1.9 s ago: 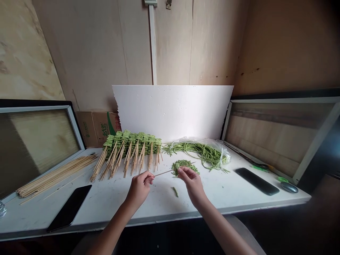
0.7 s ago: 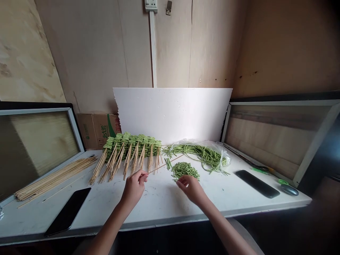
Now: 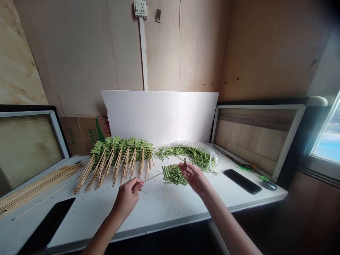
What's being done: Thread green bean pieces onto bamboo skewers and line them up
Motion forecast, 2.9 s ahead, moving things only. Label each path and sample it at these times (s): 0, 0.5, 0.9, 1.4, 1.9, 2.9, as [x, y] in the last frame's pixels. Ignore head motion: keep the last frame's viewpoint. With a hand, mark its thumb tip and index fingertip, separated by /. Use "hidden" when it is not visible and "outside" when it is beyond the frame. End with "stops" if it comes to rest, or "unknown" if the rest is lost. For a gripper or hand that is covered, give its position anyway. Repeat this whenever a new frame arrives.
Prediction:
short green bean piece: [185, 162] [183, 163] [184, 163] [183, 164] [182, 165] [176, 170]
right hand: [186, 162]/[184, 162] [185, 164]/[182, 163] [185, 163]/[182, 163] [184, 164]/[182, 164] [184, 164]/[182, 165] [179, 169]/[177, 169]

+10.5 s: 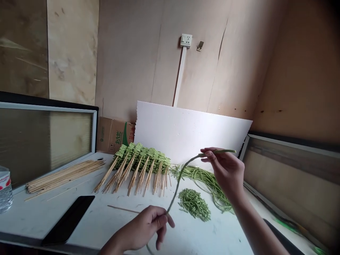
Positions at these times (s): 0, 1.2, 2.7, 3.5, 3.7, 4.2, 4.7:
long green bean: [183, 168] [155, 205] [142, 211] [147, 214] [147, 217] [135, 216] [136, 215]
left hand: [169, 213]/[173, 225] [175, 214]/[177, 215] [171, 215]/[178, 214] [173, 222]/[176, 223] [173, 225]/[177, 230] [163, 220]/[166, 230] [164, 221]/[174, 217]
right hand: [207, 154]/[205, 151] [187, 223]/[185, 219] [183, 215]/[184, 221] [178, 226]/[177, 226] [180, 224]/[177, 228] [182, 223]/[181, 224] [190, 209]/[185, 220]

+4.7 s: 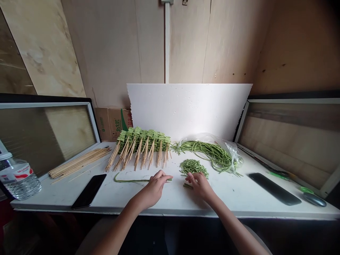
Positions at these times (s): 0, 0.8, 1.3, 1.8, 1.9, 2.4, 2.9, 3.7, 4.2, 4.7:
long green bean: [140, 181] [146, 182] [136, 187] [137, 187] [138, 187] [141, 194] [149, 197] [147, 193] [137, 211] [138, 211]
left hand: [165, 182]/[173, 179] [170, 183]/[175, 186] [165, 183]/[171, 189] [168, 182]/[175, 179] [168, 181]/[175, 179] [171, 182]/[174, 177] [172, 182]/[174, 182] [164, 181]/[169, 186] [164, 175]/[167, 176] [166, 179]/[173, 176]
right hand: [188, 172]/[186, 181] [173, 185]/[174, 185] [178, 181]/[177, 187] unknown

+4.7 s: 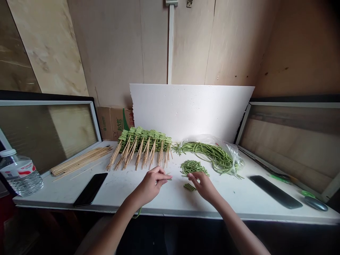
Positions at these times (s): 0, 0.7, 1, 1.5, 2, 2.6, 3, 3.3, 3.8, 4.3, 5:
long green bean: [140, 210] [154, 184] [160, 185] [159, 190] [159, 180] [159, 182] [162, 188] [160, 181] [162, 185] [147, 178] [156, 182]
left hand: [168, 179]/[175, 176] [172, 177]/[173, 178] [174, 181]/[176, 183] [168, 189]/[177, 197] [171, 182]/[176, 185] [173, 187]/[178, 190] [170, 189]/[175, 198] [175, 186]/[178, 192] [175, 182]/[179, 185] [168, 177]/[172, 179] [169, 179]/[173, 168]
right hand: [188, 173]/[187, 179] [180, 182]/[179, 179] [178, 183]/[178, 184] [179, 186]/[177, 193] [177, 187]/[175, 185] [178, 184]/[178, 188] [174, 189]/[176, 194] [180, 184]/[179, 189] [183, 181]/[182, 185] [189, 177]/[192, 185] [174, 182]/[172, 177]

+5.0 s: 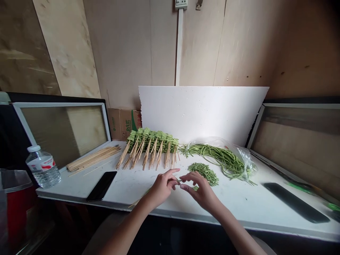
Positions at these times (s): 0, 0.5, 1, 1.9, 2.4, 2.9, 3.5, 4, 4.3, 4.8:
long green bean: [164, 183] [160, 174] [163, 178] [165, 179] [173, 183] [177, 185] [167, 179] [169, 183] [176, 184] [179, 182]
left hand: [177, 180]/[180, 169] [173, 177]/[178, 177] [173, 185]/[181, 192] [172, 180]/[178, 178] [179, 185]/[182, 181] [179, 184]/[182, 187] [174, 180]/[177, 185] [177, 184]/[179, 185] [176, 184]/[182, 171] [177, 183]/[181, 182]
right hand: [181, 184]/[179, 179] [180, 177]/[181, 177] [180, 186]/[181, 190] unknown

